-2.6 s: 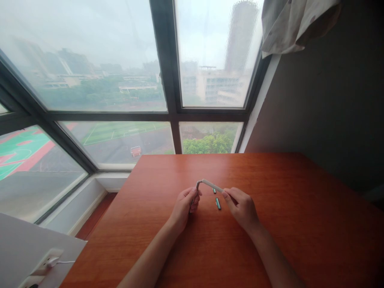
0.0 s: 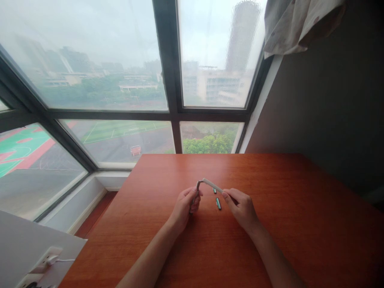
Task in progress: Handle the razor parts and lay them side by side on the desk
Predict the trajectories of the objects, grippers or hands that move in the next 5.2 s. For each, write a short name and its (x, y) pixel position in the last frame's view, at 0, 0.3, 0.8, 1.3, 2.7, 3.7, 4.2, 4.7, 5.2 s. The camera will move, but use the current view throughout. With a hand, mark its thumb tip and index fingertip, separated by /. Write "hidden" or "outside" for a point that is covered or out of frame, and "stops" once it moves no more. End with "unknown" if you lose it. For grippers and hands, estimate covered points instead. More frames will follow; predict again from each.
right hand: (225, 194)/(221, 197) (225, 194)/(222, 196) (226, 193)/(222, 196) (225, 193)/(221, 197) (224, 195)/(219, 196) (227, 194)/(224, 196) (228, 193)/(227, 202) (228, 193)/(229, 203) (227, 195)/(221, 196)

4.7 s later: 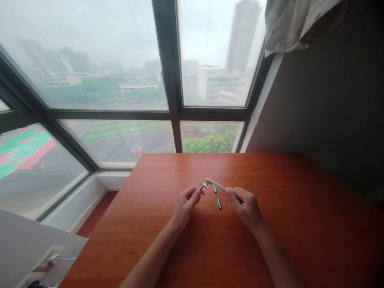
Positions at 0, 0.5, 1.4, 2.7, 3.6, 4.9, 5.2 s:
right hand: (229, 192)/(229, 202) (227, 195)/(222, 195) (227, 194)/(222, 196) (226, 194)/(222, 194) (225, 195)/(222, 197) (226, 195)/(221, 194) (227, 193)/(223, 192)

